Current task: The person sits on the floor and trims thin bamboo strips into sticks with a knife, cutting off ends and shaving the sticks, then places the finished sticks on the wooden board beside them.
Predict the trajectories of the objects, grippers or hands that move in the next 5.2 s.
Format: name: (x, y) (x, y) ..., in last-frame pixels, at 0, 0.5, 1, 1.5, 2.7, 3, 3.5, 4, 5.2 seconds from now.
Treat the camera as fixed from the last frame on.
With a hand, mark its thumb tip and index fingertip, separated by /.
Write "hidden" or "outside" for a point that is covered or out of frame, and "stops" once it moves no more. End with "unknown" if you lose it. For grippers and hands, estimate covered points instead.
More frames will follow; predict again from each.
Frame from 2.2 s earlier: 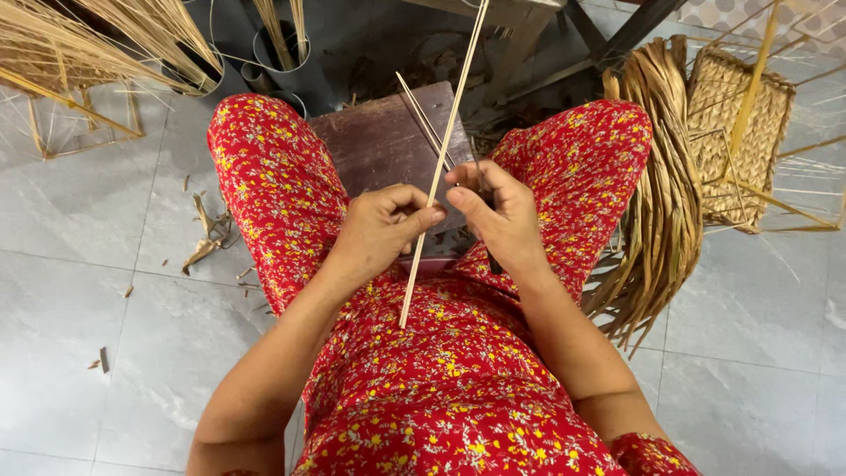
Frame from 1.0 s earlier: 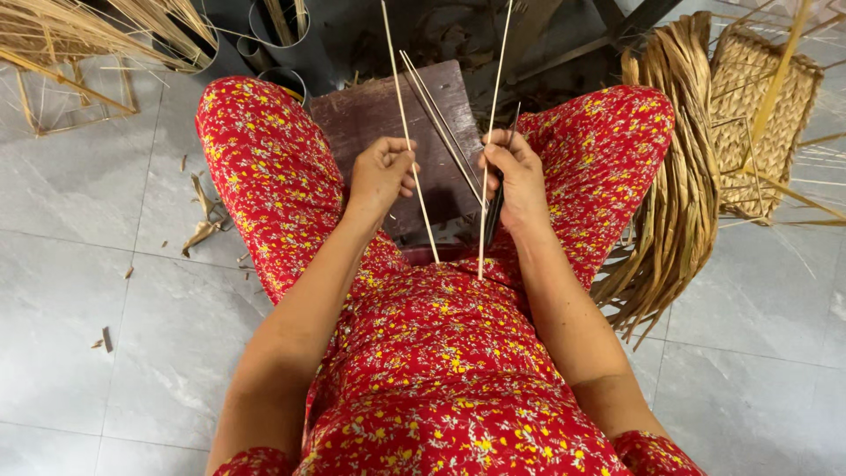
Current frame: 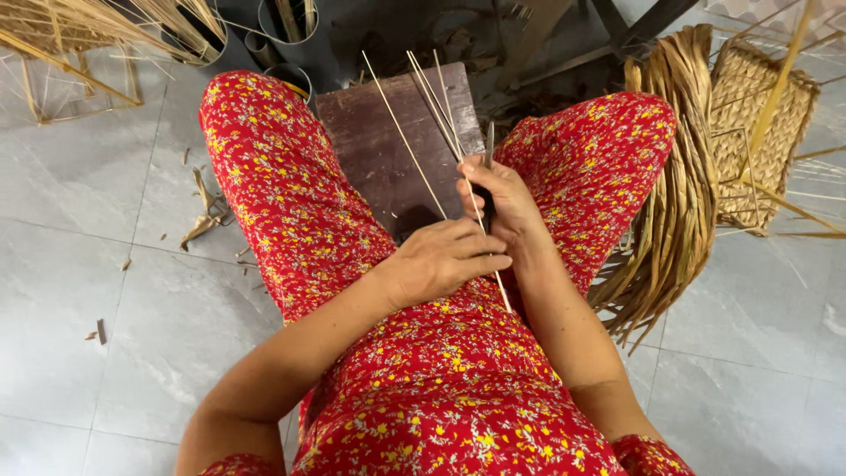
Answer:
black-handled knife: (488, 196) (514, 234) (513, 258) (512, 266) (507, 265) (505, 264) (503, 264) (505, 264) (512, 262)
thin bamboo stick: (469, 185) (470, 154) (479, 189) (482, 191) (481, 191) (480, 193) (479, 198) (482, 193) (491, 187)
left hand: (476, 271)/(512, 258) (459, 188)/(465, 147) (465, 212)/(479, 173) (475, 208)/(480, 178) (474, 211)/(481, 185) (472, 212)/(480, 190) (474, 210)/(472, 196) (475, 212)/(474, 190) (474, 203)/(472, 194)
right hand: (469, 165)/(466, 167) (523, 194)/(506, 141) (525, 219)/(502, 167) (522, 227)/(498, 177) (518, 230)/(497, 192) (517, 228)/(499, 198) (512, 224)/(493, 192) (511, 224)/(494, 190) (509, 217)/(493, 185)

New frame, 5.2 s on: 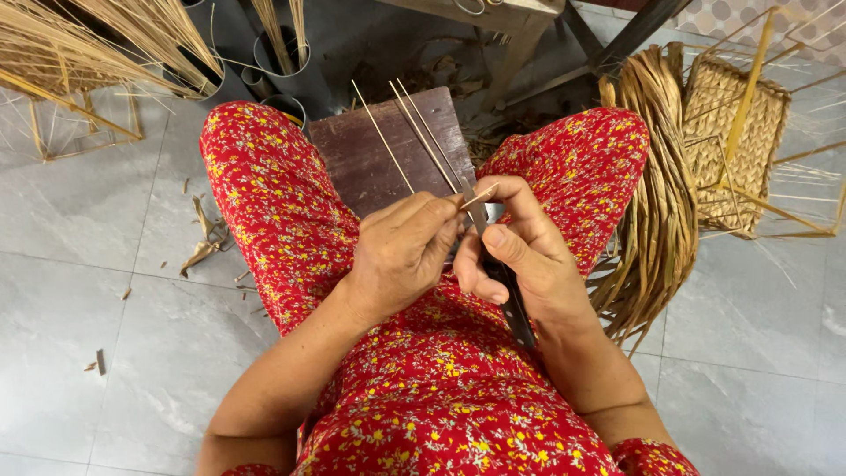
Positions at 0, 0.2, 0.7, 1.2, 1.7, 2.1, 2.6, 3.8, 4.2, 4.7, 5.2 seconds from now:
black-handled knife: (500, 271) (494, 270) (493, 271) (508, 261) (458, 240) (510, 273) (463, 222) (513, 219) (479, 215) (544, 194) (479, 240)
thin bamboo stick: (476, 200) (477, 198) (486, 195) (571, 154) (542, 156) (539, 163) (553, 169) (511, 194) (479, 210) (443, 232) (388, 169)
left hand: (461, 216)/(458, 207) (459, 215)/(457, 208) (463, 217)/(463, 205) (434, 263)/(437, 274) (425, 263)/(428, 285) (417, 280)/(418, 301) (440, 245)/(460, 263) (425, 271)/(447, 286) (445, 235)/(458, 265) (405, 257)/(414, 283) (391, 168)/(406, 161)
right hand: (494, 227)/(477, 198) (486, 228)/(473, 202) (487, 226)/(469, 203) (466, 255)/(489, 221) (466, 254)/(466, 216) (487, 230)/(484, 205) (477, 235)/(474, 210) (506, 205)/(498, 197) (477, 219)/(472, 210) (547, 162)/(538, 162) (449, 193)/(440, 193)

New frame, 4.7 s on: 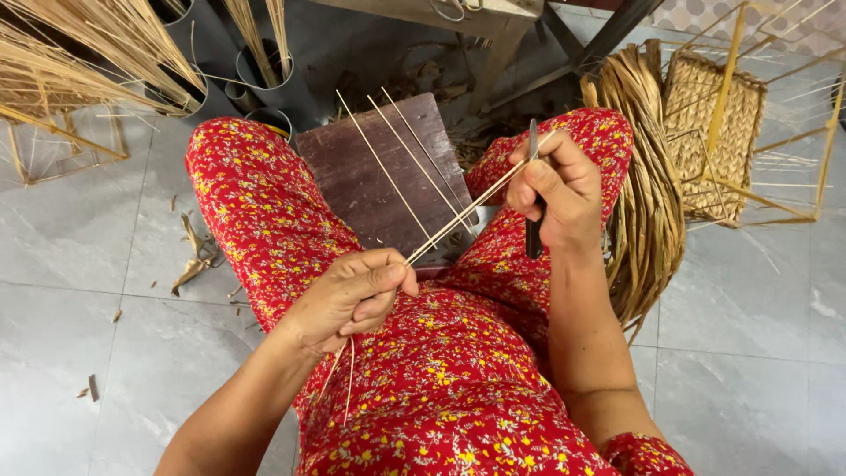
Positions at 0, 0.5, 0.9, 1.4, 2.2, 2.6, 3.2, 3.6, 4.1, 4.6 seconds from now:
black-handled knife: (534, 196) (472, 244) (444, 244) (468, 221) (468, 228) (533, 243) (495, 251) (499, 263) (546, 239) (514, 261)
thin bamboo stick: (436, 238) (378, 178) (381, 161) (353, 167) (338, 151) (356, 153) (373, 139) (333, 144) (401, 108) (399, 182)
fine bamboo sliver: hidden (372, 145) (379, 141) (443, 150) hidden hidden hidden hidden hidden hidden
left hand: (399, 265)/(410, 291) (381, 176)/(395, 169) (387, 167)/(391, 153) (354, 165)/(359, 155) (353, 157)/(353, 153) (274, 118)/(275, 109) (339, 143)/(336, 145) (328, 130)/(321, 105) (245, 117)/(183, 91) (464, 187)/(467, 166)
right hand: (535, 164)/(526, 164) (440, 198)/(431, 199) (409, 209)/(412, 215) (446, 172)/(441, 175) (438, 236)/(438, 234) (496, 214)/(487, 218) (467, 217)/(462, 224) (462, 229)/(461, 237) (524, 186)/(524, 192) (526, 201)/(491, 199)

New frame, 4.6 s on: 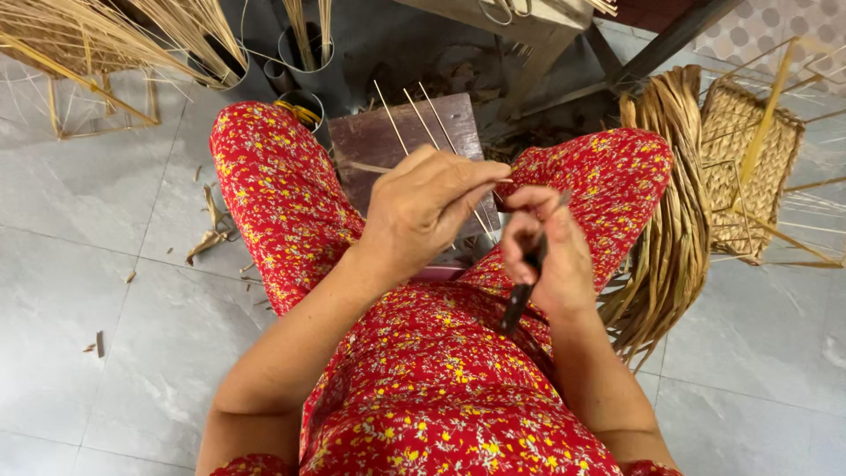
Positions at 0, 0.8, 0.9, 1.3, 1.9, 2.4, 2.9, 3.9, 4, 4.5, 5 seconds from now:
black-handled knife: (531, 268) (500, 288) (501, 288) (501, 290) (499, 291) (503, 292) (501, 289) (501, 285) (503, 283) (504, 282) (479, 286)
thin bamboo stick: (430, 176) (487, 217) (486, 217) (487, 219) (484, 219) (482, 219) (478, 217) (483, 217) (483, 210) (462, 219) (436, 192)
left hand: (493, 188)/(500, 167) (469, 219)/(473, 203) (469, 220)/(474, 203) (471, 224)/(476, 207) (475, 228)/(478, 210) (473, 227)/(476, 212) (471, 227)/(474, 213) (474, 217)/(471, 207) (474, 218)/(472, 205) (466, 217)/(459, 186) (439, 192)/(431, 183)
right hand: (551, 211)/(516, 205) (516, 258)/(500, 207) (517, 258)/(501, 209) (517, 263)/(503, 214) (514, 262)/(500, 218) (515, 258)/(501, 217) (508, 249)/(495, 216) (502, 238)/(488, 202) (505, 236)/(491, 202) (501, 230)/(484, 200) (453, 222)/(442, 202)

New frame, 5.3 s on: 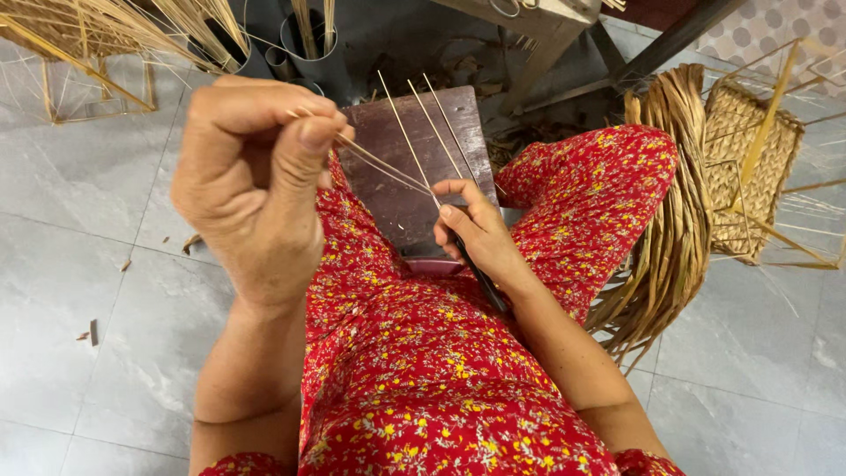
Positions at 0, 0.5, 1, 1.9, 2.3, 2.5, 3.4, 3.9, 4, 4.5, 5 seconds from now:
black-handled knife: (473, 267) (483, 246) (465, 242) (466, 232) (460, 226) (445, 221) (437, 190) (489, 192) (491, 192) (471, 250) (504, 275)
thin bamboo stick: (412, 152) (412, 152) (412, 152) (412, 152) (412, 152) (412, 152) (443, 137) (445, 115) (448, 121) (481, 193) (485, 196)
thin bamboo stick: (370, 159) (365, 122) (408, 130) (327, 111) (374, 122) (385, 148) (386, 133) stops
left hand: (311, 118)/(301, 130) (345, 173)/(323, 160) (440, 243)/(450, 231) (325, 52)/(290, 21) (227, 9)/(243, 23) (247, 20)/(259, 28) (377, 117)/(381, 109) (432, 190)/(449, 175) (451, 221)/(480, 204) (456, 197)/(464, 181) (468, 210)/(471, 184)
right hand: (444, 208)/(436, 193) (465, 191)/(451, 189) (420, 193)/(418, 196) (432, 207)/(427, 213) (428, 203)/(426, 210) (418, 210)/(426, 216) (438, 196)/(447, 194) (465, 172)/(463, 170) (465, 170)/(463, 168) (481, 194)/(443, 214) (517, 246)/(498, 185)

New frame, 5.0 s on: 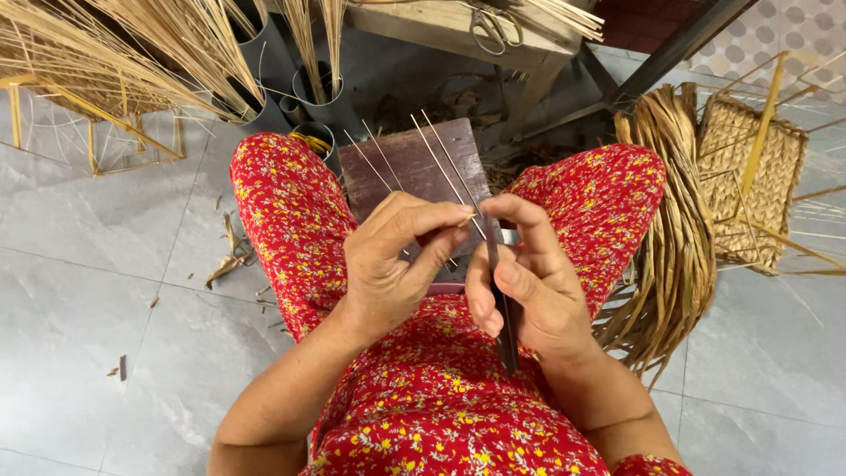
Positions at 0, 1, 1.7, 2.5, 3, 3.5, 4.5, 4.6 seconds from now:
right hand: (509, 262)/(490, 206) (509, 263)/(493, 216) (509, 263)/(487, 212) (521, 261)/(485, 205) (511, 260)/(490, 210) (510, 260)/(486, 216) (499, 247)/(478, 199) (497, 247)/(474, 199)

